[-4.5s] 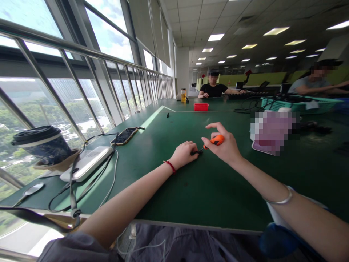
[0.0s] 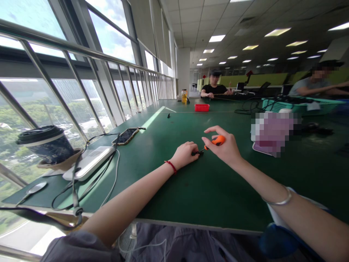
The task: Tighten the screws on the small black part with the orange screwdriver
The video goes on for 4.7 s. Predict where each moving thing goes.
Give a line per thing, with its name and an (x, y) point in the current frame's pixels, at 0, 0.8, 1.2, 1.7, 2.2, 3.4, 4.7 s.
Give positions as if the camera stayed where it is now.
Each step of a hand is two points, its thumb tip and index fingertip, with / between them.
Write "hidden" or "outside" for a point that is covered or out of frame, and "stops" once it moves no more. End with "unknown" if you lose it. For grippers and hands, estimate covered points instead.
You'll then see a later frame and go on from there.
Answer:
orange and black screwdriver: (213, 143) (207, 138) (211, 141) (212, 142) (212, 143) (210, 155) (211, 142)
left hand: (198, 155)/(196, 155) (198, 155)/(196, 155) (198, 155)/(196, 155) (198, 155)/(196, 155) (198, 155)/(196, 155) (197, 155)/(197, 154) (193, 149)/(194, 150)
right hand: (203, 140)/(206, 135) (204, 141)/(211, 122) (205, 140)/(206, 130) (206, 139)/(206, 132) (205, 139)/(206, 133) (207, 138)/(208, 128) (211, 144)/(206, 143)

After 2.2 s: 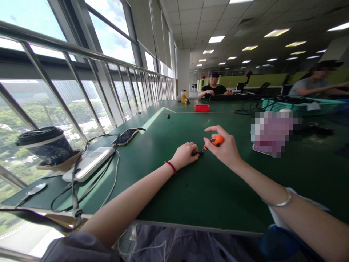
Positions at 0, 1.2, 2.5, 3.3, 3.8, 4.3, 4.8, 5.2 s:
orange and black screwdriver: (212, 143) (210, 155) (211, 143) (205, 146) stops
left hand: (198, 156)/(196, 155) (197, 155)/(197, 154) (193, 150)/(194, 150) (194, 152)/(196, 153) (195, 152)/(197, 149) stops
right hand: (205, 140)/(206, 133) (207, 139)/(208, 128) (211, 144)/(206, 144) (202, 153)/(202, 152) stops

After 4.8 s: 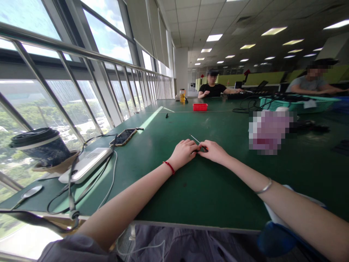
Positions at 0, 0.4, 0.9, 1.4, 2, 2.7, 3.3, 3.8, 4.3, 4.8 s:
orange and black screwdriver: (203, 146) (203, 146) (203, 146) (205, 143) (204, 146) (204, 148) (219, 141) stops
small black part: (198, 150) (198, 150) (198, 150) (197, 148) (197, 149) (197, 148) (196, 149) (174, 140) (145, 145) (143, 145)
left hand: (196, 152)/(198, 151) (196, 152)/(198, 151) (196, 151)/(200, 150) (193, 150)/(198, 147) (194, 151)/(198, 149) (195, 150)/(196, 147) (197, 154)/(197, 153) (173, 143)/(172, 143) (145, 146)/(142, 146) (145, 144)/(140, 145)
right hand: (199, 153)/(199, 151) (199, 153)/(199, 151) (199, 153)/(199, 151) (200, 147)/(199, 148) (197, 150)/(199, 152) (198, 149)/(201, 154) (216, 145)/(214, 144) stops

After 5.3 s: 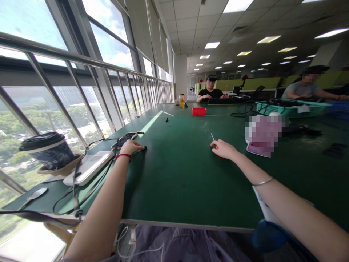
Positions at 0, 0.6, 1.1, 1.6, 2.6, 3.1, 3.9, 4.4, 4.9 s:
orange and black screwdriver: (216, 146) (216, 148) (212, 134) (215, 139) (215, 139) (214, 140) (211, 139) (211, 141) (210, 144)
small black part: (145, 148) (145, 148) (186, 154) (195, 157) (196, 158) (195, 158) stops
left hand: (145, 148)/(141, 149) (145, 148)/(141, 149) (186, 155)/(185, 155) (195, 160)/(196, 158) (194, 160)/(197, 158) (194, 160)/(192, 159) (192, 158)/(191, 157) stops
right hand: (213, 149)/(211, 147) (212, 152)/(211, 146) (213, 133)/(212, 133) (216, 128)/(219, 135) (216, 130)/(218, 136) (215, 131)/(218, 137) (208, 136)/(211, 131) (205, 136)/(211, 132) (204, 137)/(207, 134)

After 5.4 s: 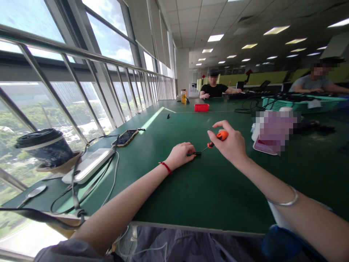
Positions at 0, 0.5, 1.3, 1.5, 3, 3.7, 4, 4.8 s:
right hand: (209, 133)/(213, 131) (208, 134)/(212, 133) (207, 136)/(213, 126) (206, 135)/(210, 132) (207, 137)/(212, 125) (207, 136)/(210, 133) (206, 136)/(213, 125) (206, 139)/(213, 146)

